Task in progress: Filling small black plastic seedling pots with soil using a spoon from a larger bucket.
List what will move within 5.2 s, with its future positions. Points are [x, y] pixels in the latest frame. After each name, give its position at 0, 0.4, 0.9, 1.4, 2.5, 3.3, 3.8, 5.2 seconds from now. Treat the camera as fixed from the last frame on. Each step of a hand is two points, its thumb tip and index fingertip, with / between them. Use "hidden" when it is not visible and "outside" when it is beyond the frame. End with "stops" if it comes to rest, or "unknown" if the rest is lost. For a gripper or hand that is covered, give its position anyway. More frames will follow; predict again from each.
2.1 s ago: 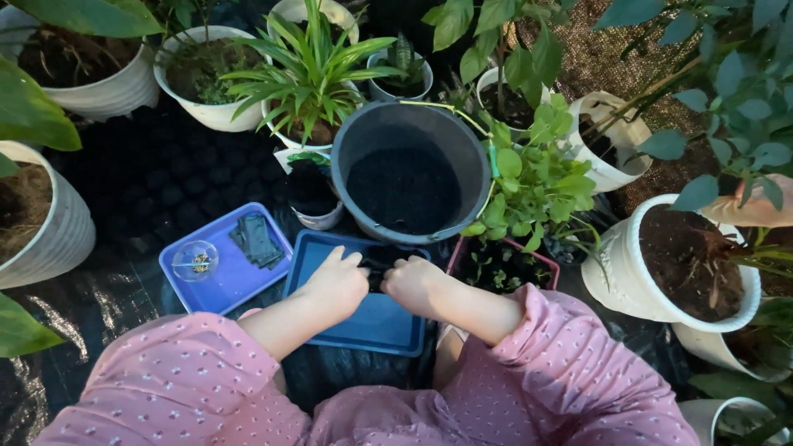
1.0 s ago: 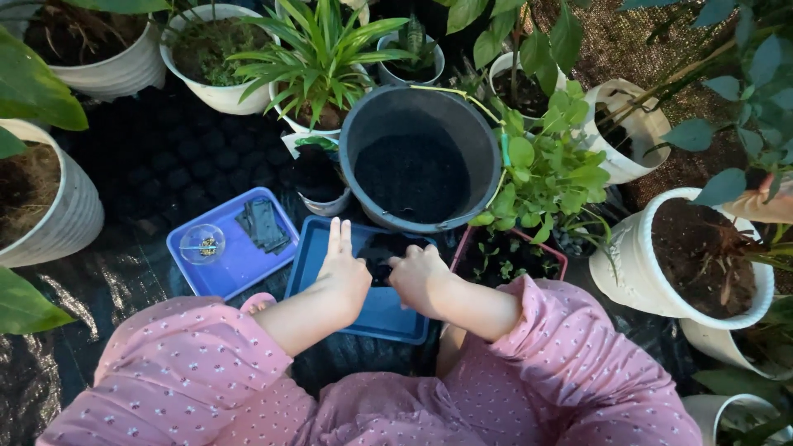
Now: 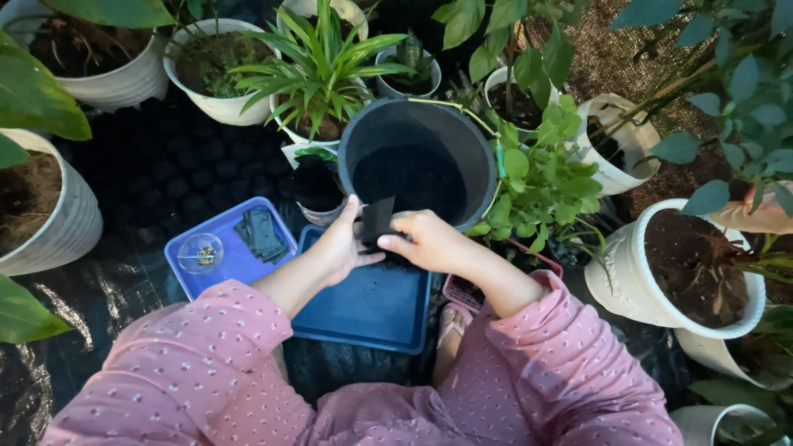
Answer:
small black plastic seedling pot: [375, 222] [363, 214] [358, 203] [372, 210] [352, 169] [363, 176] [361, 182] [351, 188]
left hand: [352, 195]/[373, 205] [352, 187]/[372, 192] [345, 175]/[363, 179] [357, 179]/[371, 185] [334, 133]/[356, 142] [346, 143]/[372, 146] [345, 148]/[370, 151] [328, 161]/[345, 166]
right hand: [378, 241]/[400, 245] [401, 213]/[395, 195] [435, 158]/[432, 158] [397, 208]/[377, 210] [379, 241]/[382, 234] [414, 189]/[419, 194] [412, 213]/[414, 218] [477, 158]/[455, 167]

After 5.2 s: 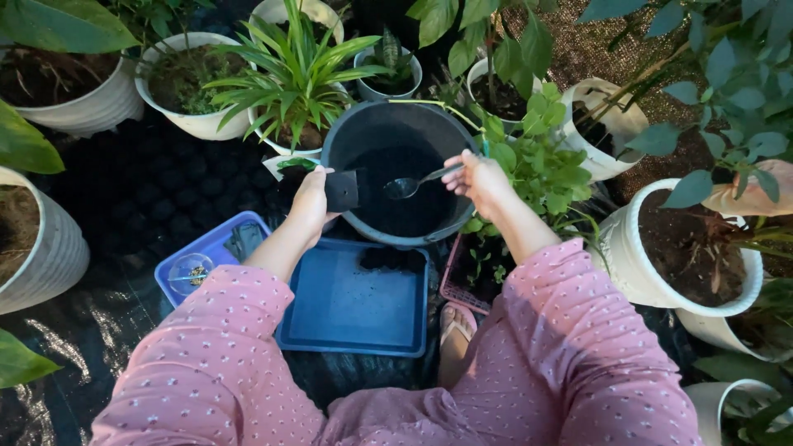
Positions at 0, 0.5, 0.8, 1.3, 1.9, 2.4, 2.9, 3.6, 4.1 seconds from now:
small black plastic seedling pot: [343, 190] [351, 194] [346, 200] [346, 207] [327, 194] [336, 199] [343, 198] [374, 188] [361, 193]
metal spoon: [424, 180] [398, 175] [377, 194] [379, 199] [427, 147] hidden hidden [431, 212] [424, 216]
left hand: [318, 164]/[335, 168] [334, 168]/[352, 173] [325, 165]/[360, 165] [330, 174]/[364, 168] [301, 165]/[327, 177] [313, 166]/[338, 180] [318, 172]/[338, 185] [349, 156]/[378, 166] [338, 162]/[356, 175]
right hand: [466, 150]/[445, 161] [430, 152]/[410, 160] [403, 203]/[389, 207] [412, 204]/[398, 206] [456, 145]/[441, 148] [430, 191]/[432, 194] [424, 205]/[421, 211] [464, 194]/[449, 200] [447, 201]/[433, 206]

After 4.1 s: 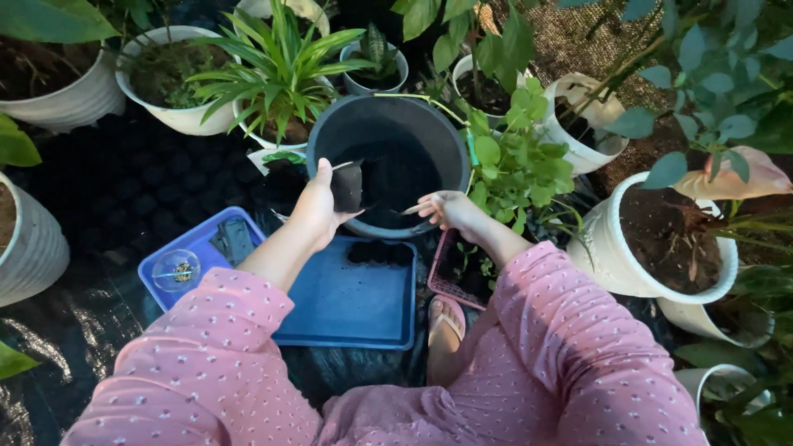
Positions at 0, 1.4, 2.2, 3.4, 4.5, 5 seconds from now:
small black plastic seedling pot: [348, 187] [351, 196] [348, 197] [335, 192] [330, 193] [328, 195]
metal spoon: [413, 211] [373, 194] [378, 190] hidden [418, 210] [417, 204]
left hand: [324, 156]/[343, 169] [328, 161]/[364, 164] [325, 162]/[352, 171] [315, 165]/[336, 176] [309, 164]/[328, 174] [305, 168]/[325, 176]
right hand: [436, 195]/[421, 200] [399, 221]/[383, 209] [411, 195]/[392, 195] [421, 197]/[422, 201] [439, 193]/[426, 198] [441, 182]/[428, 191]

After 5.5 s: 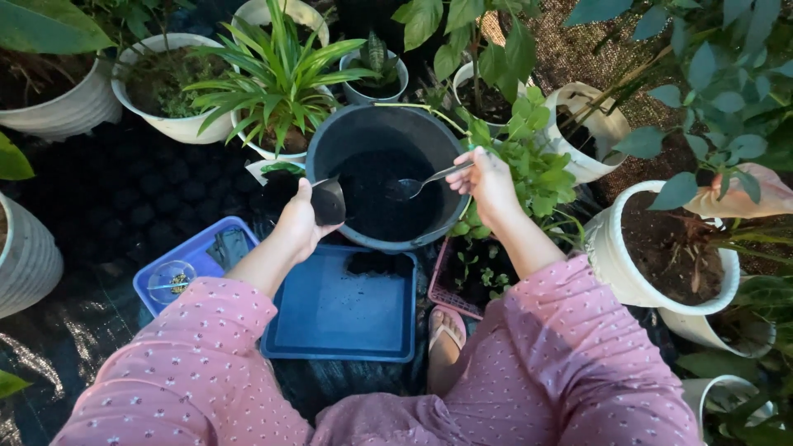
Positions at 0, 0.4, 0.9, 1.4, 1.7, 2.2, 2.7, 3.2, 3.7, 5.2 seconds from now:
small black plastic seedling pot: [328, 203] [340, 205] [349, 213] [349, 219] [354, 226] [355, 224] [324, 203] [330, 204] stops
metal spoon: [429, 180] [414, 185] [371, 228] [382, 225] [381, 219] [382, 221] [426, 162] [406, 189] [394, 206] [412, 215]
left hand: [301, 178]/[321, 186] [313, 180]/[341, 182] [331, 176]/[357, 182] [326, 186]/[363, 189] [334, 191]/[371, 197] [333, 188]/[371, 196] [302, 174]/[326, 176] [310, 177]/[333, 181] [314, 176]/[342, 177] [309, 181]/[335, 186]
right hand: [481, 146]/[458, 158] [466, 151]/[442, 165] [383, 246]/[375, 237] [413, 231]/[400, 231] [411, 222]/[398, 223] [407, 227]/[394, 228] [456, 151]/[440, 156] [400, 193]/[397, 195] [392, 202]/[389, 207] [435, 198]/[423, 204]

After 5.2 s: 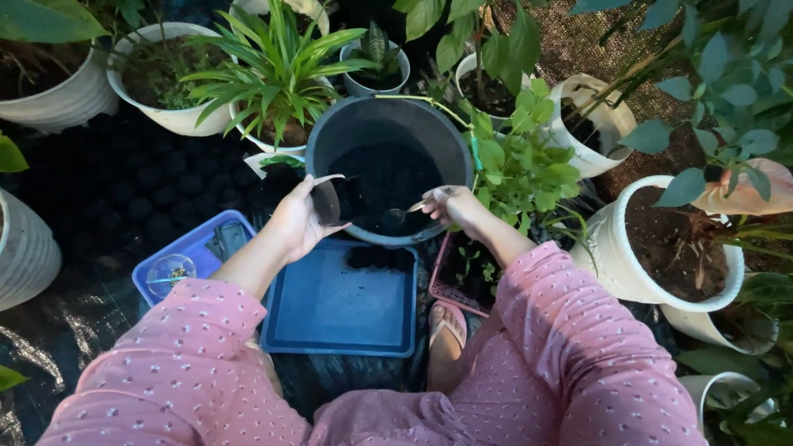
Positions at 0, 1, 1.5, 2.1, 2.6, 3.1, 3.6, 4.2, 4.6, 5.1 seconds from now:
small black plastic seedling pot: [328, 202] [328, 202] [345, 208] [349, 224] [353, 228] [328, 200] stops
metal spoon: [414, 208] [421, 177] [382, 202] [383, 236] [381, 225] [418, 158] [401, 193] [406, 207] [415, 210] [415, 216]
left hand: [311, 173]/[337, 178] [303, 180]/[330, 177] [328, 178]/[355, 181] [327, 184]/[365, 190] [335, 187]/[372, 198] [295, 171]/[334, 175] [298, 167]/[339, 173] [306, 167]/[340, 178] [304, 166]/[336, 182] [305, 165]/[333, 184]
right hand: [437, 191]/[425, 197] [475, 146]/[454, 155] [412, 208]/[399, 212] [414, 247]/[393, 239] [418, 239]/[396, 233] [464, 157]/[442, 165] [409, 194]/[403, 192] [408, 203]/[402, 207] [440, 189]/[427, 196] [440, 193]/[428, 202]

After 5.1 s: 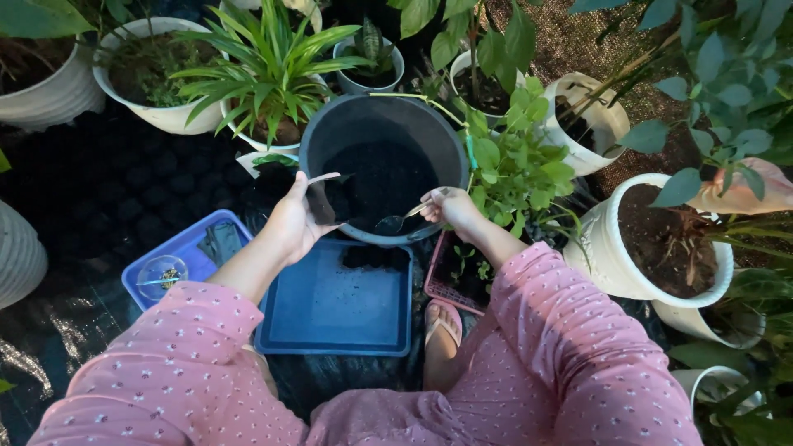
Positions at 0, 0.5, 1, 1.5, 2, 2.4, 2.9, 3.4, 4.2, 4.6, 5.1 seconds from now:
small black plastic seedling pot: [327, 201] [327, 202] [328, 199] [326, 202] [323, 200] [342, 209] [336, 217] [334, 220] [323, 206] [319, 192] [340, 182]
metal spoon: [411, 212] [413, 209] [416, 207] [414, 201] [417, 171] [379, 197] [369, 221] [364, 225] [387, 182] [408, 179] [387, 200]
left hand: [301, 160]/[329, 180] [302, 158]/[331, 181] [300, 167]/[333, 180] [300, 170]/[334, 176] [296, 176]/[325, 176] [320, 178]/[348, 184] [316, 175]/[345, 182] [314, 179]/[348, 179] [303, 171]/[334, 182] [293, 160]/[322, 167] [310, 157]/[340, 158]
right hand: [436, 189]/[424, 198] [437, 187]/[424, 196] [434, 186]/[424, 196] [442, 176]/[428, 186] [474, 137]/[449, 148] [407, 200]/[393, 205] [393, 241]/[380, 232] [394, 239]/[379, 233] [432, 187]/[411, 193] [411, 173]/[409, 173] [389, 198]/[387, 202]

